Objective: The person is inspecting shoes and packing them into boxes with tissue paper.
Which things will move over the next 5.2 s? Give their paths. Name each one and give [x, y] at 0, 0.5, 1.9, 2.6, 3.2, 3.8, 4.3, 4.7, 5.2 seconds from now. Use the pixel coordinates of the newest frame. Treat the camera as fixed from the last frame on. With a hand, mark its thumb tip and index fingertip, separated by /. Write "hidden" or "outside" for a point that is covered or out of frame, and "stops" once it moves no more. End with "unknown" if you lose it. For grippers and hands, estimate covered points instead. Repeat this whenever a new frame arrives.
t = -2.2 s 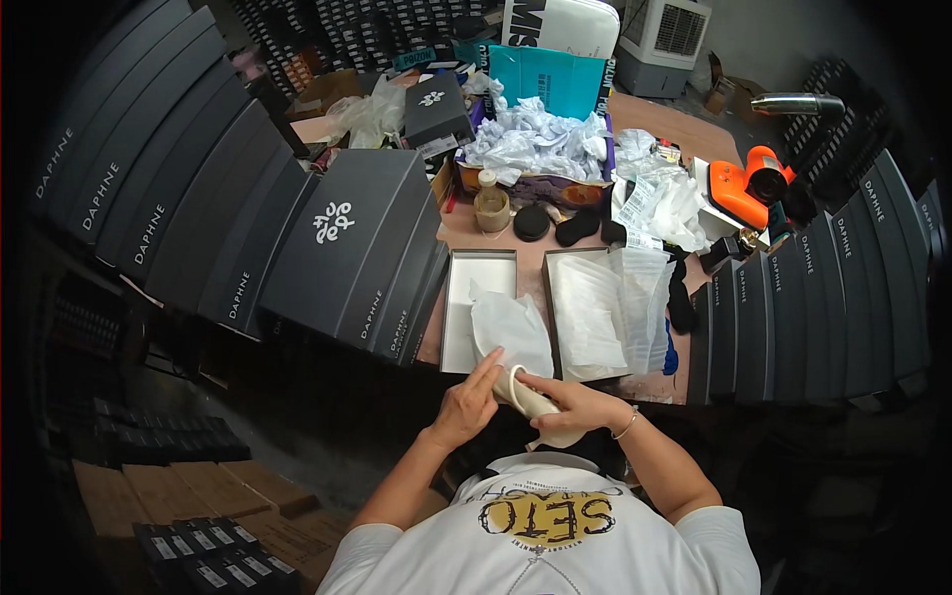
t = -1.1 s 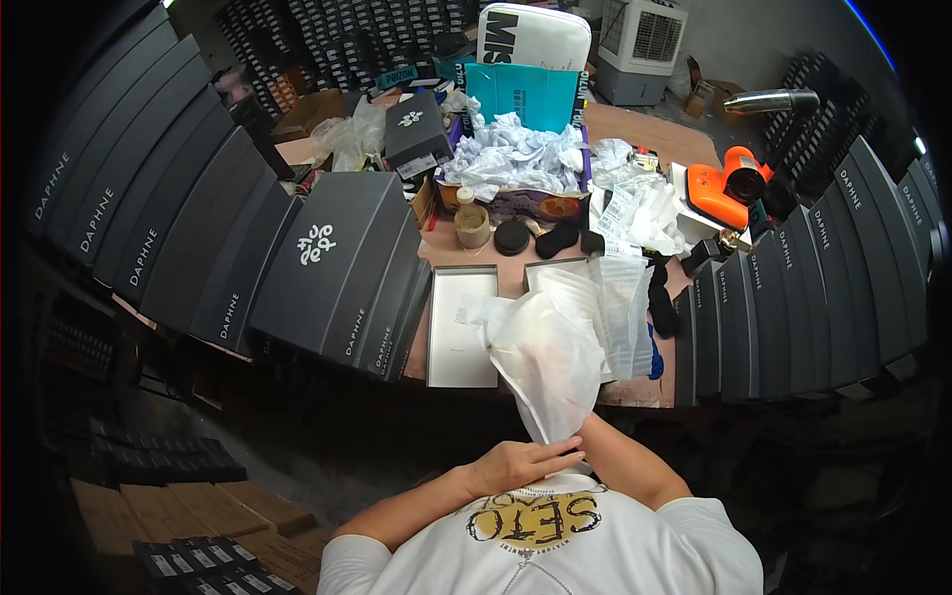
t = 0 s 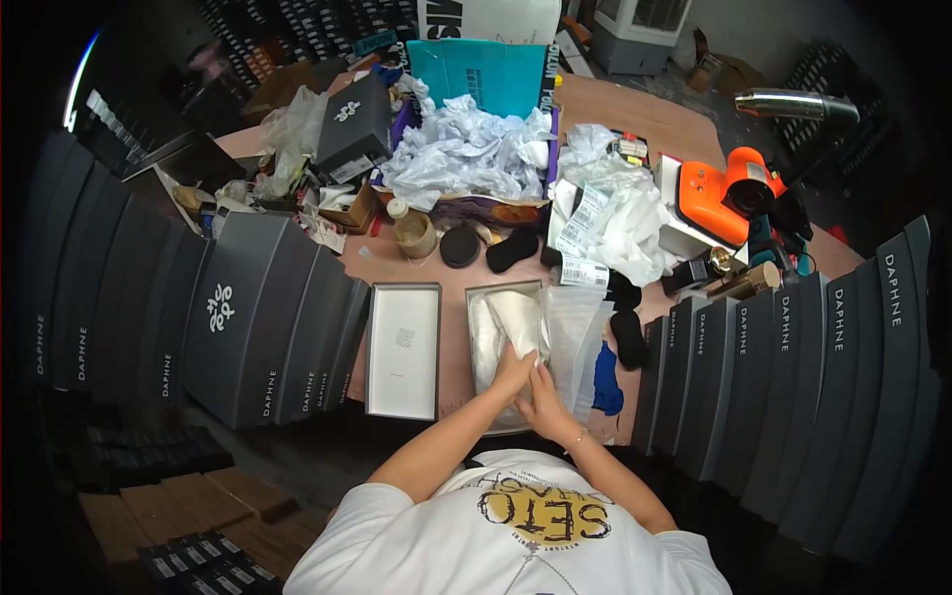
gray shoebox lid with white inside: [403, 351] [403, 351] [403, 351] [416, 331] [491, 357] [522, 236] hidden [923, 335] [923, 335]
gray shoebox base: [503, 351] [503, 351] [496, 369] [484, 368] [481, 381] [569, 260] hidden [900, 347] [900, 347]
translucent printed box liner paper: [576, 342] [551, 366] [493, 371] [478, 362] hidden hidden hidden hidden hidden
left hand: [538, 347]/[520, 337] [508, 358]/[502, 349] [479, 390]/[460, 377] [418, 385]/[417, 383] [444, 375]/[448, 365] [436, 359]/[491, 336] unknown
right hand: [521, 400]/[528, 367] [547, 400]/[559, 380] [470, 338]/[475, 329] [471, 411]/[482, 372] [502, 383]/[516, 380] [496, 527]/[592, 483] unknown

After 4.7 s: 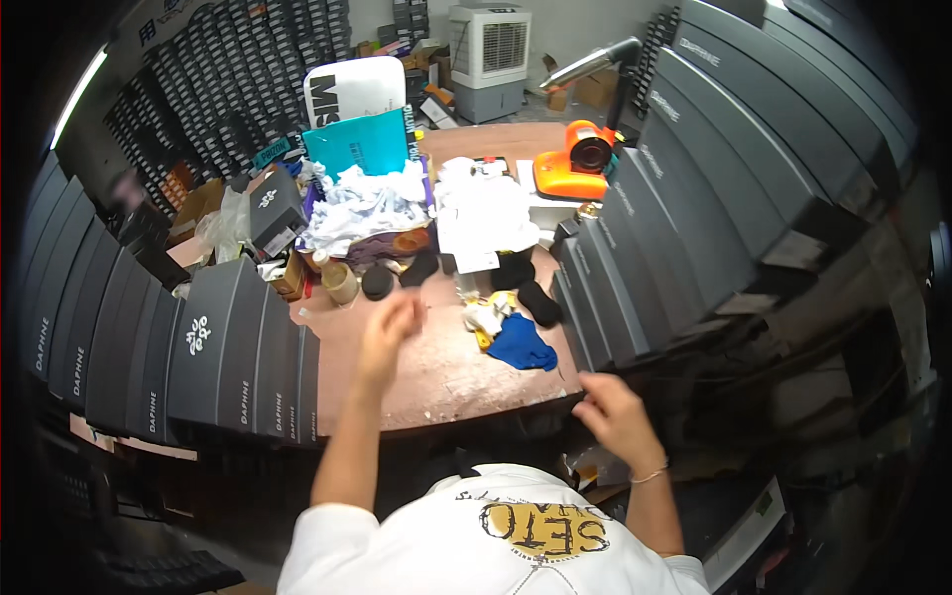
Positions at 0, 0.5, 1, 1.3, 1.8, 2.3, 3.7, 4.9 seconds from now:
crumpled white tissue sheet: [500, 219] [500, 219] [500, 219] [500, 219] [517, 241] [465, 222] [490, 209] [490, 209]
gray shoebox with white logo and label: [275, 210] [275, 210] [275, 210] [275, 210] [275, 210] [275, 210] [293, 186] [296, 194]
left hand: [415, 314]/[422, 301] [408, 354]/[404, 343] [359, 351]/[342, 340] [362, 359]/[346, 348] [354, 361]/[338, 347] unknown
right hand: [585, 413]/[589, 387] [452, 306]/[453, 290] [394, 255]/[388, 250] [422, 234]/[422, 229] [535, 238]/[541, 233] [451, 246]/[455, 240] [314, 162]/[316, 180] [265, 231]/[264, 235]

